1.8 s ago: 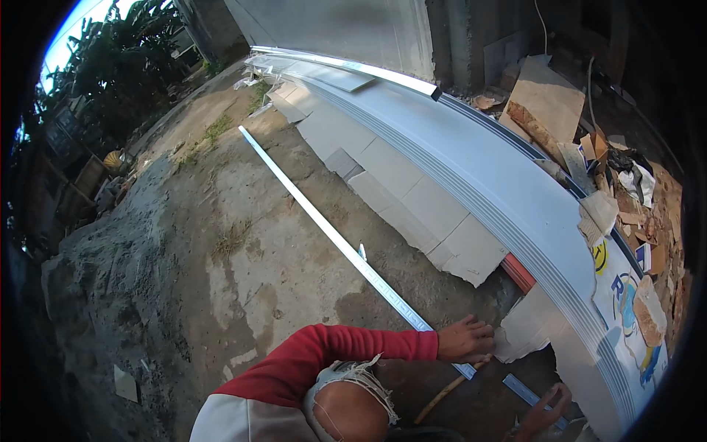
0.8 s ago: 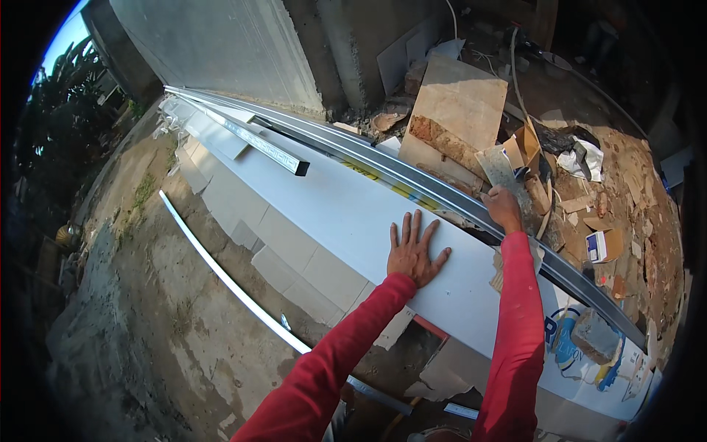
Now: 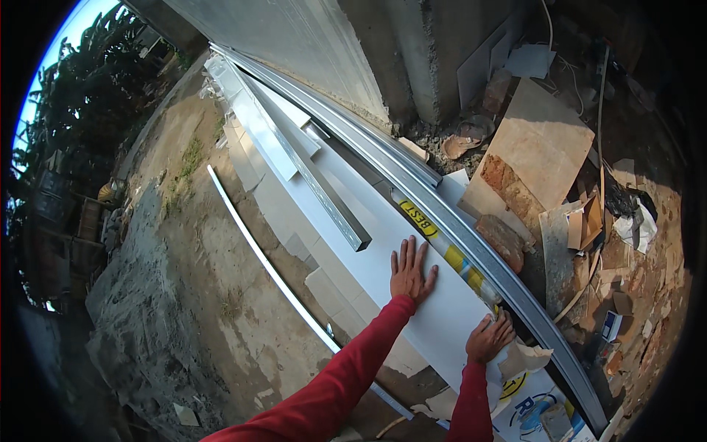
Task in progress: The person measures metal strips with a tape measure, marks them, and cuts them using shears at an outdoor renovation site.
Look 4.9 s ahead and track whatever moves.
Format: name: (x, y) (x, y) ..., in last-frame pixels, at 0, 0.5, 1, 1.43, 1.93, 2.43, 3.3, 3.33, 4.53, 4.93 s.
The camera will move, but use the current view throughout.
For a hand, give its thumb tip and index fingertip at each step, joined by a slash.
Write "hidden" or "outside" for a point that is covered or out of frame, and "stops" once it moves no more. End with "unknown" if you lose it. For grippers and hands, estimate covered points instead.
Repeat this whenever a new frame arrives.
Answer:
long galvanized metal channel: (420, 196) (420, 196) (420, 196) (420, 196) (420, 196) (420, 196) (407, 209) (407, 210) (409, 197) (409, 197)
right hand: (489, 314)/(503, 309) (489, 318)/(500, 312) (484, 319)/(498, 310) (481, 320)/(501, 311) (473, 266)/(494, 239) (445, 186)/(454, 192) (424, 214)/(443, 218) (423, 217)/(442, 218) (445, 191)/(465, 203) (429, 161)/(439, 172)

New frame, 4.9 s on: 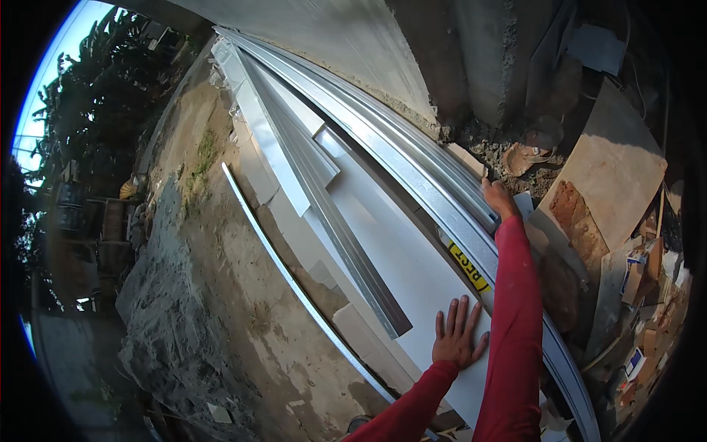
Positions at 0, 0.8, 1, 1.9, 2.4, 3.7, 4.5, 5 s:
long embossed metal strip: (387, 115) (392, 106) (393, 110) (448, 156) (465, 155) (525, 247) (601, 349) (604, 368)
right hand: (484, 173)/(494, 183) (476, 153)/(470, 176) (476, 164)/(477, 177) (545, 258)/(535, 263) (553, 255)/(561, 246) unknown

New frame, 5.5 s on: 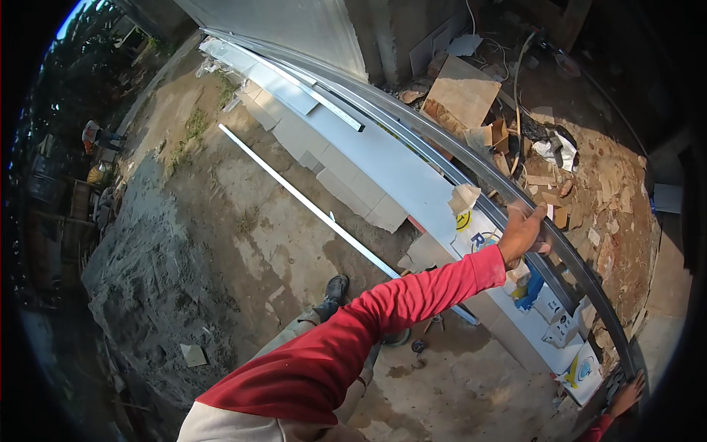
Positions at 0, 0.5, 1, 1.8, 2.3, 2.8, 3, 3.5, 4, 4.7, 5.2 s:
long embossed metal strip: (486, 171) (296, 204) (276, 233) (306, 236) (316, 226) (299, 209) (298, 207) (296, 205) (294, 205) (338, 245) (369, 268)
left hand: (542, 197)/(532, 206) (310, 194)/(311, 199) (280, 220)/(284, 228) (316, 228)/(317, 217) (323, 240)/(327, 227) (304, 215)/(309, 207) (302, 210)/(306, 202) (299, 205)/(303, 197) (297, 204)/(302, 197) (352, 247)/(356, 242) (385, 283)/(391, 277)
right hand: (625, 384)/(642, 368) (543, 402)/(549, 400) (373, 320)/(379, 314) (390, 318)/(396, 307) (424, 323)/(432, 318) (403, 300)/(414, 295) (402, 296)/(410, 286) (394, 289)/(399, 279) (390, 286)/(396, 277) (403, 345)/(408, 353) (431, 327)/(437, 330)

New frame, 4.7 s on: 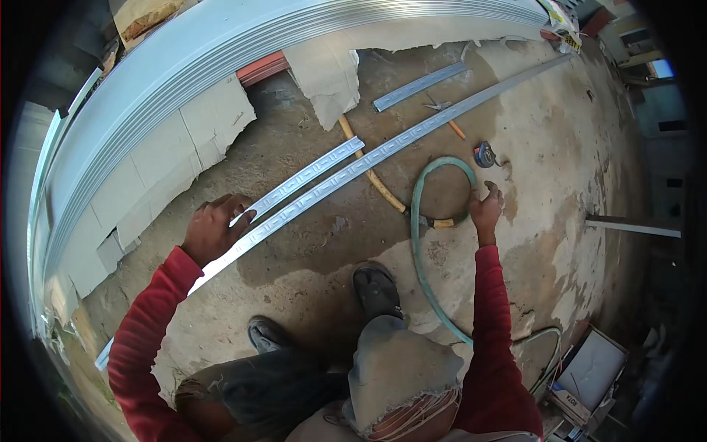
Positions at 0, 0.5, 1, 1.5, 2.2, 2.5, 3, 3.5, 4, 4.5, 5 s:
long embossed metal strip: (237, 250) (312, 198) (308, 201) (310, 198) (305, 202) (321, 202) (325, 224) (312, 232) stops
orange-handled metal shears: (445, 114) (447, 113) (446, 114) (447, 114) (447, 113) (465, 125) (447, 271) (439, 250) (380, 234) stops
left hand: (252, 218)/(246, 206) (355, 176)/(346, 161) (368, 166)/(348, 157) (369, 166)/(353, 155) (361, 156)/(343, 162) (368, 161)/(351, 164) (369, 187)/(355, 191) (359, 200)/(351, 196) (355, 206)/(342, 198) (355, 206)/(342, 199) (355, 212)/(341, 199)
right hand: (474, 184)/(488, 178) (452, 132)/(458, 124) (449, 131)/(454, 123) (445, 127)/(453, 121) (448, 127)/(453, 120) (461, 134)/(464, 126) (440, 280)/(453, 277) (430, 259)/(443, 248) (373, 246)/(387, 244) (367, 241)/(380, 235) (366, 239)/(379, 233)

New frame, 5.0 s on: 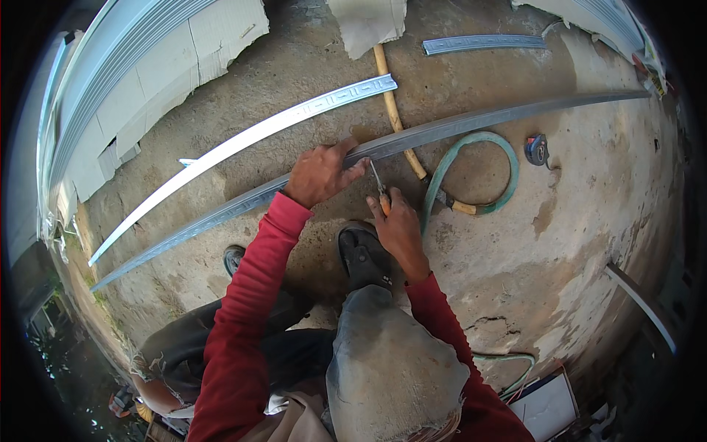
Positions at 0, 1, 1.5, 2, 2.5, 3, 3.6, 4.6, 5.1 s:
long embossed metal strip: (304, 173) (306, 171) (309, 175) (302, 173) (300, 171) (307, 171) (300, 169) (302, 168) (300, 154)
right hand: (369, 197)/(388, 194) (369, 192)/(388, 199) (382, 199)/(394, 198) (372, 207)/(389, 209) (371, 196)/(387, 203) (381, 190)/(394, 195) (371, 196)/(386, 202) (373, 187)/(385, 196) (373, 203)/(389, 209)

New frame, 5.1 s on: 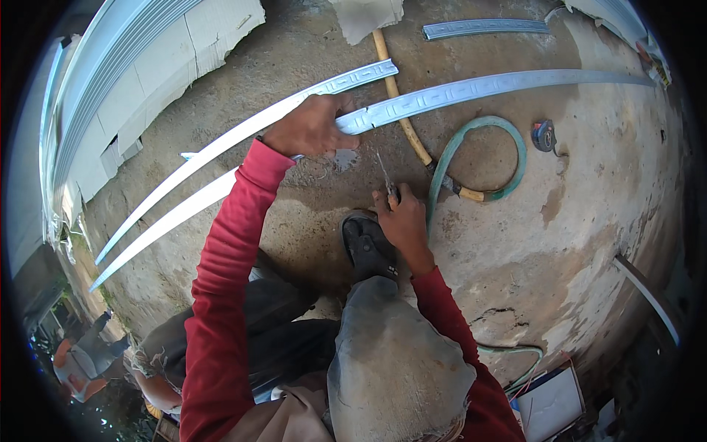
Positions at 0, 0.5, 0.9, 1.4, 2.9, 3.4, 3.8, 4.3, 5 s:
long embossed metal strip: (300, 141) (303, 145) (303, 147) (302, 145) (313, 158) (316, 158) (321, 165) (313, 169) (318, 176)
orange-handled metal shears: (390, 188) (390, 170) (389, 169) (389, 168) (397, 187) (400, 183) (405, 184) (415, 191) (398, 196)
left hand: (359, 140)/(353, 117) (369, 142)/(356, 119) (370, 143)/(353, 117) (373, 144)/(350, 112) (373, 156)/(366, 132) (372, 159)/(368, 121) (374, 161)/(374, 126) (361, 167)/(368, 143) (378, 167)/(381, 156)
right hand: (377, 191)/(394, 197) (378, 177)/(394, 185) (379, 174)/(394, 181) (380, 172)/(394, 180) (383, 195)/(398, 206) (389, 187)/(402, 195) (394, 183)/(406, 192) (404, 194)/(415, 196) (389, 204)/(403, 210)

